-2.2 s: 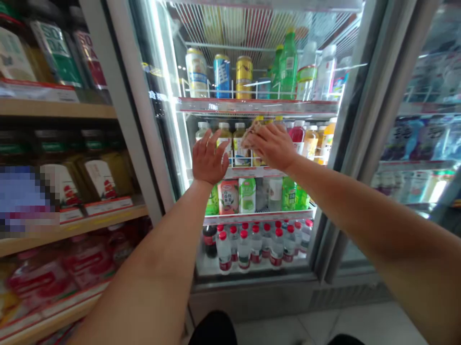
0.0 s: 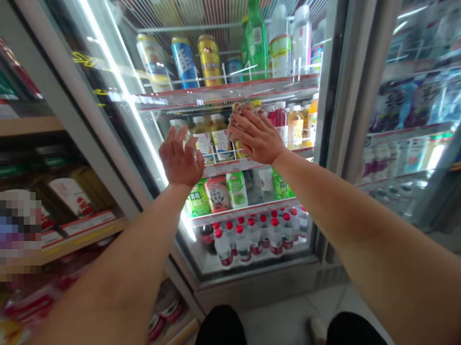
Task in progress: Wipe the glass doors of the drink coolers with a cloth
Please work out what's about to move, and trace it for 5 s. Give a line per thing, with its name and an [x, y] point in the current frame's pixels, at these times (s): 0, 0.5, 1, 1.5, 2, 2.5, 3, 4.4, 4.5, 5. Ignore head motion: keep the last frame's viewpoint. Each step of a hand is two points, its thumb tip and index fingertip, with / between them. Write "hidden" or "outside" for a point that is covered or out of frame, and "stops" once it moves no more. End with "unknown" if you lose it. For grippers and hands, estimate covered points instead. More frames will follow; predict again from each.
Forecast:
crumpled beige cloth: [243, 123] [248, 117] [259, 112] [261, 113] [252, 121] [245, 133] [248, 135] [261, 123] [261, 118] [269, 115]
left hand: [202, 151]/[197, 139] [202, 153]/[199, 139] [204, 153]/[201, 139] [202, 151]/[198, 139] [203, 152]/[200, 139] [205, 151]/[199, 139] [205, 153]/[202, 134] stops
right hand: [243, 139]/[228, 125] [248, 134]/[235, 118] [250, 133]/[241, 114] [250, 135]/[242, 115] [247, 142]/[236, 127] [247, 148]/[232, 135] [246, 156]/[231, 144] [258, 141]/[248, 123] [259, 138]/[251, 119] [262, 135]/[255, 116]

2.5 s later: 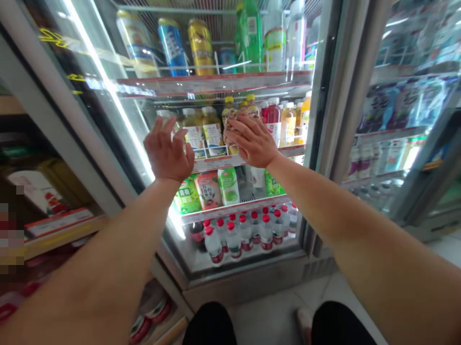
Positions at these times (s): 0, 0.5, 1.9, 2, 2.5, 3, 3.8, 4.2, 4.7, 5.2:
crumpled beige cloth: [238, 127] [241, 129] [254, 117] [255, 112] [263, 109] [264, 111] [260, 114] [258, 117] stops
left hand: [195, 144]/[189, 131] [196, 146]/[192, 126] [191, 146]/[193, 124] stops
right hand: [239, 143]/[225, 129] [239, 151]/[223, 138] [251, 135]/[241, 117] [253, 132]/[245, 112] [256, 130]/[249, 109] [254, 131]/[248, 111] [253, 134]/[248, 114] [251, 137]/[244, 118] stops

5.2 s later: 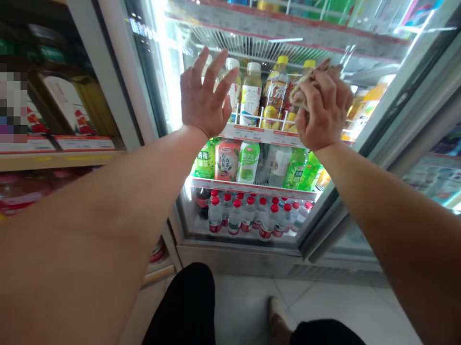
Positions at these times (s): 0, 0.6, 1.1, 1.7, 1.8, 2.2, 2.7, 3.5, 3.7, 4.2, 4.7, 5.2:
crumpled beige cloth: [317, 84] [297, 100] [307, 92] [315, 70] [321, 60] [299, 88] [305, 80] [303, 82] [308, 76] [318, 68] [308, 80] [303, 84]
left hand: [236, 103]/[237, 70] [230, 102]/[235, 70] [230, 101]/[236, 71] [227, 102]/[239, 71] [228, 102]/[240, 71] [229, 105]/[240, 70] [226, 101]/[241, 73] [230, 103]/[238, 70] stops
right hand: [298, 112]/[299, 85] [288, 122]/[280, 101] [293, 117]/[290, 91] [303, 104]/[294, 74] [305, 96]/[302, 59] [292, 113]/[279, 91] [293, 108]/[285, 83] [291, 114]/[281, 89] [295, 107]/[286, 81] [299, 105]/[292, 75] [297, 109]/[285, 84] [294, 112]/[282, 89]

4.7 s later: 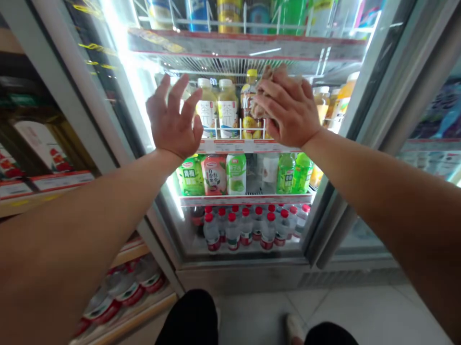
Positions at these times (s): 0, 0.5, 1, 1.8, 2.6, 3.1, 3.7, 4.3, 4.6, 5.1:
crumpled beige cloth: [272, 90] [268, 94] [272, 89] [279, 87] [288, 87] [291, 90] [289, 93] [277, 122] [234, 100] [198, 99]
right hand: [268, 118]/[252, 96] [267, 122]/[250, 102] [266, 119]/[252, 95] [270, 119]/[260, 90] [273, 117]/[268, 88] [275, 119]/[271, 90] [273, 120]/[271, 93] [265, 148]/[253, 122] [231, 126]/[211, 106] [217, 124]/[193, 96]

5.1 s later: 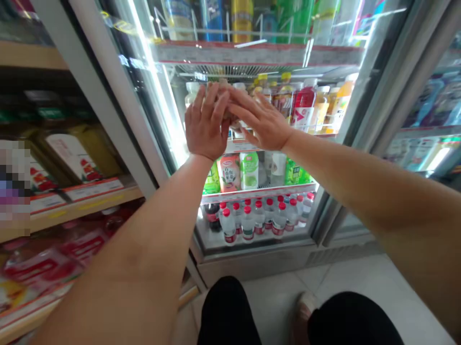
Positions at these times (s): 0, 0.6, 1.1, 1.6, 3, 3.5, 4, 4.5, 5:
crumpled beige cloth: [229, 105] [227, 115] [243, 94] [241, 78] [244, 72] [249, 75] [241, 87] [240, 82] [233, 82]
left hand: [228, 119]/[223, 95] [227, 135]/[238, 116] [253, 111]/[259, 102] [248, 96]/[253, 59] [253, 100]/[256, 78] [253, 106]/[259, 86] [254, 105]/[254, 91] [252, 101]/[253, 76] [244, 116]/[252, 86]
right hand: [246, 126]/[225, 103] [295, 117]/[287, 91] stops

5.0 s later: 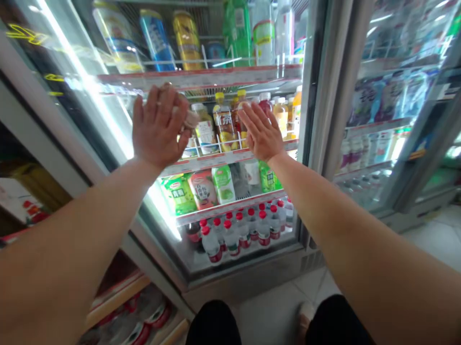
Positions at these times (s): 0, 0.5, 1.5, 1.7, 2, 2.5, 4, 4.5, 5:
crumpled beige cloth: [176, 108] [162, 103] [187, 121] [216, 144] [196, 108] [222, 122] [240, 125] [241, 136] [202, 189]
left hand: [196, 138]/[198, 110] [181, 129]/[178, 94] [198, 146]/[203, 124] [213, 160]/[225, 143] [205, 131]/[209, 107] [223, 135]/[234, 117] [174, 154]/[167, 127] [164, 162]/[152, 137] [158, 164]/[154, 140]
right hand: [252, 133]/[238, 112] [252, 133]/[237, 111] [251, 134]/[238, 112] [249, 135]/[238, 111] [249, 137]/[239, 113] [248, 137]/[238, 113] [244, 141]/[235, 124] [239, 152]/[235, 130] [212, 196]/[187, 189]

